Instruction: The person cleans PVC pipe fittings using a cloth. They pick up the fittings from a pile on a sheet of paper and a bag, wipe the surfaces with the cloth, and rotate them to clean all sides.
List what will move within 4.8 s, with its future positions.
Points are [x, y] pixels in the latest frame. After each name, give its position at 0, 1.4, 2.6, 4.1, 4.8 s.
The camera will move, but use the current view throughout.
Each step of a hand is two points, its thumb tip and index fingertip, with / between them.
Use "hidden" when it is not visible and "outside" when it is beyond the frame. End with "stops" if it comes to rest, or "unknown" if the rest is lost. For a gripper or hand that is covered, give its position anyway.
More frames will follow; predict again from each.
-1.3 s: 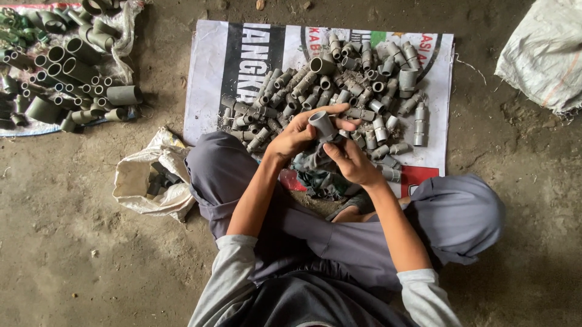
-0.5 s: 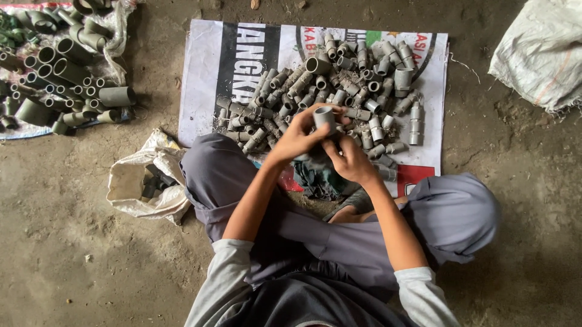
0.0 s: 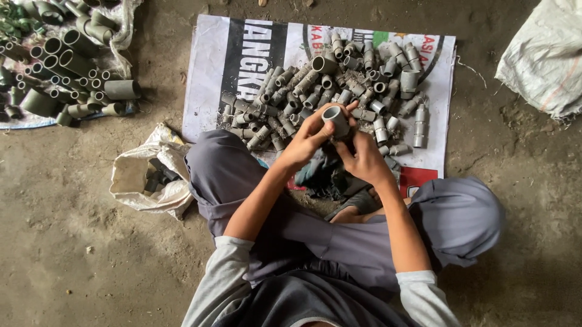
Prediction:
gray PVC reducer fitting: [336, 121] [335, 124] [308, 102] [339, 116] [336, 111]
teal and gray cloth rag: [324, 171] [325, 170] [356, 153] [336, 160] [333, 168]
left hand: [338, 125]/[353, 115] [344, 137]/[355, 107] [296, 108]/[308, 100] [330, 119]/[342, 115] [332, 118]/[340, 106]
right hand: [335, 142]/[337, 137] [335, 137]/[346, 135] [406, 118]/[388, 109] [359, 123]/[360, 119] [331, 130]/[343, 118]

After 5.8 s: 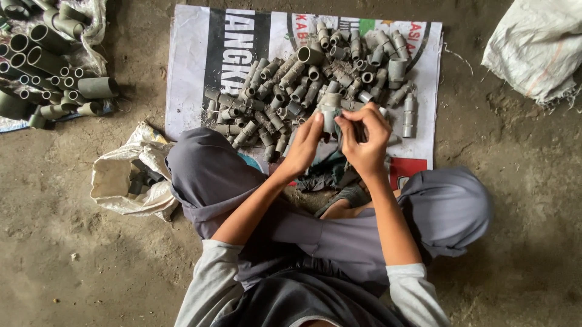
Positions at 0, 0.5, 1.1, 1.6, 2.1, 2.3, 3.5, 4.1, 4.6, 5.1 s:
left hand: [320, 120]/[335, 125] [324, 121]/[326, 97] [328, 124]/[333, 102] [324, 125]/[332, 105] [334, 128]/[344, 111] [328, 121]/[325, 91] [324, 121]/[333, 106] [342, 130]/[332, 101] [334, 130]/[337, 105] [334, 128]/[331, 98]
right hand: [339, 114]/[345, 118] [334, 110]/[341, 109] [343, 109]/[346, 110] [343, 113]/[344, 114] [351, 112]/[353, 115] [339, 113]/[342, 115] [349, 114]/[347, 116] [348, 114]/[349, 117] [343, 123]/[343, 130] [337, 124]/[339, 123]

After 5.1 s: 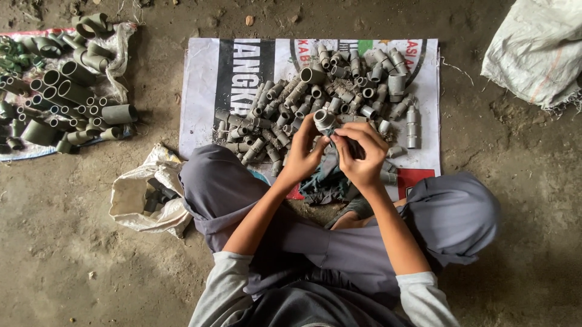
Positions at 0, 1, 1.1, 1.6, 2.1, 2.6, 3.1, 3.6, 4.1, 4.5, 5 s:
gray PVC reducer fitting: [325, 122] [327, 133] [333, 140] [330, 128] [327, 131] [329, 130] [319, 121] [312, 117] [309, 116] [316, 118] [310, 124]
teal and gray cloth rag: [327, 178] [328, 177] [330, 178] [332, 177] [328, 174] [330, 171] [325, 176] [321, 174] [317, 174] [317, 174] [312, 175]
left hand: [332, 137]/[328, 109] [337, 142]/[342, 118] [343, 150]/[344, 118] [334, 137]/[331, 112] [336, 139]/[335, 108] [332, 138]/[337, 107] [309, 121]/[318, 103] [302, 115]/[312, 99] [299, 115]/[308, 99] [306, 119]/[313, 101] [300, 122]/[313, 102]
right hand: [333, 132]/[335, 131] [342, 128]/[344, 126] [345, 126]/[346, 126] [342, 122]/[344, 122] [341, 125]/[343, 127] [349, 127]/[353, 126] [334, 130]/[341, 132] [322, 135]/[329, 128] [318, 137]/[323, 124] [331, 136]/[326, 126] [313, 146]/[309, 150]

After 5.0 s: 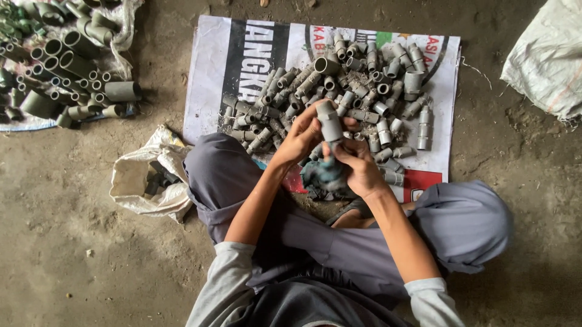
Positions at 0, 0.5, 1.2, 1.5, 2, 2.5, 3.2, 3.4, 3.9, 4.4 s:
gray PVC reducer fitting: [329, 122] [335, 114] [335, 119] [342, 117] [334, 142] [334, 127] [336, 145] [337, 116] [324, 121] [333, 118]
teal and gray cloth rag: [326, 175] [328, 175] [329, 177] [327, 180] [321, 186] [324, 182] [317, 192] [317, 179] [318, 179] [330, 163]
left hand: [320, 119]/[335, 98] [340, 122]/[348, 119] [340, 126]/[350, 123] [340, 125]/[352, 117] [344, 161]/[356, 155] [337, 140]/[348, 135] [332, 146]/[352, 138] [332, 121]/[339, 105] [317, 128]/[339, 111] [327, 125]/[333, 99]
right hand: [330, 145]/[325, 149] [332, 140]/[327, 138] [332, 151]/[330, 145] [339, 145]/[335, 136] [333, 169]/[336, 132] [330, 162]/[324, 157] [341, 177]/[358, 157] [335, 146]/[330, 138] [338, 163]/[338, 145] [362, 136]/[368, 110]

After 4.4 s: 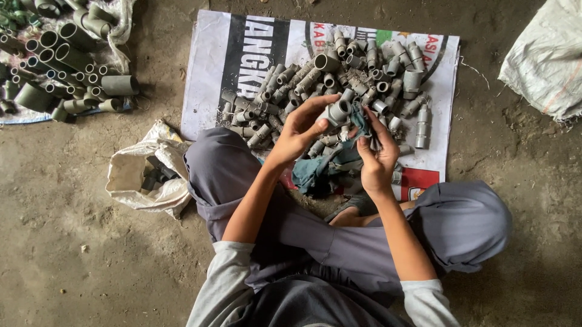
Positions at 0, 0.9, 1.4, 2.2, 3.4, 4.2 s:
gray PVC reducer fitting: [335, 114] [333, 116] [335, 112] [342, 119] [336, 124] [344, 130]
teal and gray cloth rag: [331, 160] [333, 170] [333, 171] [335, 176] [325, 162] [329, 163]
left hand: [329, 121]/[335, 95] [316, 112]/[323, 92] [325, 112]/[331, 83] [343, 122]/[349, 105] [333, 118]/[349, 109] [347, 137]/[339, 102]
right hand: [364, 133]/[370, 106] [348, 134]/[357, 122] [353, 132]/[353, 129] [355, 127]/[356, 131] [343, 134]/[341, 129] [336, 134]/[343, 131]

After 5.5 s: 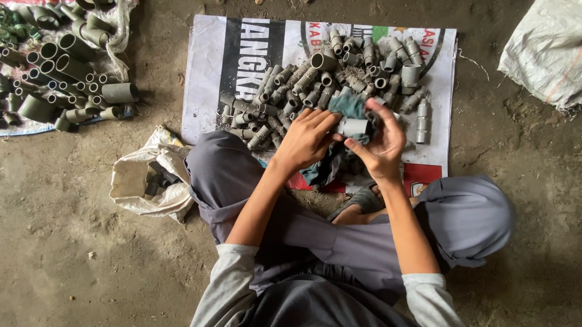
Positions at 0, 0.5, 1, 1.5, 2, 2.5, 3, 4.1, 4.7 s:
gray PVC reducer fitting: [353, 128] [348, 126] [333, 106] [317, 96] [329, 106] [324, 105] [334, 108] [331, 107] [331, 100]
teal and gray cloth rag: [335, 151] [332, 151] [348, 128] [343, 150] [336, 162] [337, 160] [339, 161] [328, 168] [322, 177]
left hand: [344, 137]/[340, 122] [342, 132]/[331, 133] [317, 104]/[332, 124] [314, 106]/[323, 126] [330, 120]/[341, 135] [330, 119]/[344, 128] [343, 123]/[351, 124] [344, 121]/[348, 138] [346, 115]/[349, 135]
right hand: [343, 141]/[370, 103] [344, 138]/[360, 107] [368, 124]/[380, 101] [371, 124]/[370, 127] [346, 133]/[355, 129] [347, 129]/[339, 128] [345, 123]/[347, 124] [347, 126]/[349, 125] [345, 118]/[347, 121]

